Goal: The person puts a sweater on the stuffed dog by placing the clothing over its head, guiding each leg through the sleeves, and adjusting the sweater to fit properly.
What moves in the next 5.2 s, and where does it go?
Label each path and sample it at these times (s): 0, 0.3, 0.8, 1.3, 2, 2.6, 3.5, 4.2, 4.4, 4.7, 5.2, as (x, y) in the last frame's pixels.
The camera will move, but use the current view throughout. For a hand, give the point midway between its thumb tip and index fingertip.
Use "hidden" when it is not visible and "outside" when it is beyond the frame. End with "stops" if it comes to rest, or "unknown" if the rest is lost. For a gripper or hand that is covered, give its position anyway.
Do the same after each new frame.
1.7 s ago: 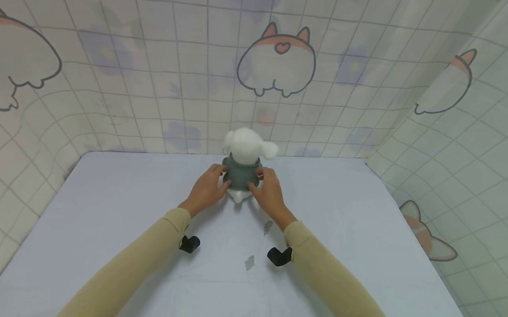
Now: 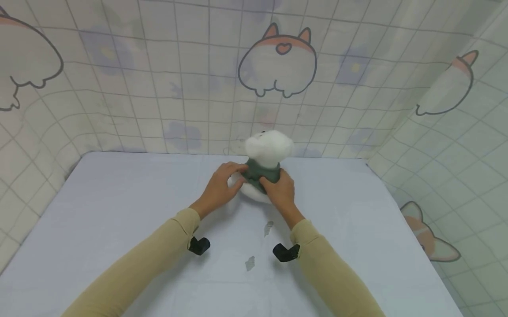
white stuffed dog in green sweater: (264, 166) (265, 165) (261, 166) (256, 164) (263, 163) (265, 164) (251, 167) (246, 167) (244, 168) (240, 167) (237, 167)
left hand: (246, 173) (242, 167) (246, 172) (241, 166) (253, 174) (239, 160) (243, 170) (238, 170) (235, 170) (233, 169) (230, 169)
right hand: (267, 173) (267, 173) (264, 174) (259, 173) (260, 166) (263, 172) (261, 172) (253, 175) (251, 177) (248, 175) (246, 174)

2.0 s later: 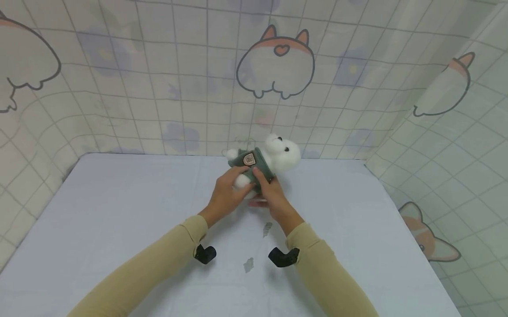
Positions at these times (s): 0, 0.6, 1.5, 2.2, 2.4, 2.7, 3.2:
white stuffed dog in green sweater: (261, 164) (264, 165) (250, 169) (245, 169) (242, 169) (239, 168) (235, 168)
left hand: (251, 176) (238, 161) (241, 171) (237, 171) (234, 171) (231, 170) (228, 171)
right hand: (258, 168) (261, 173) (260, 173) (251, 177) (250, 178) (247, 176) (244, 175)

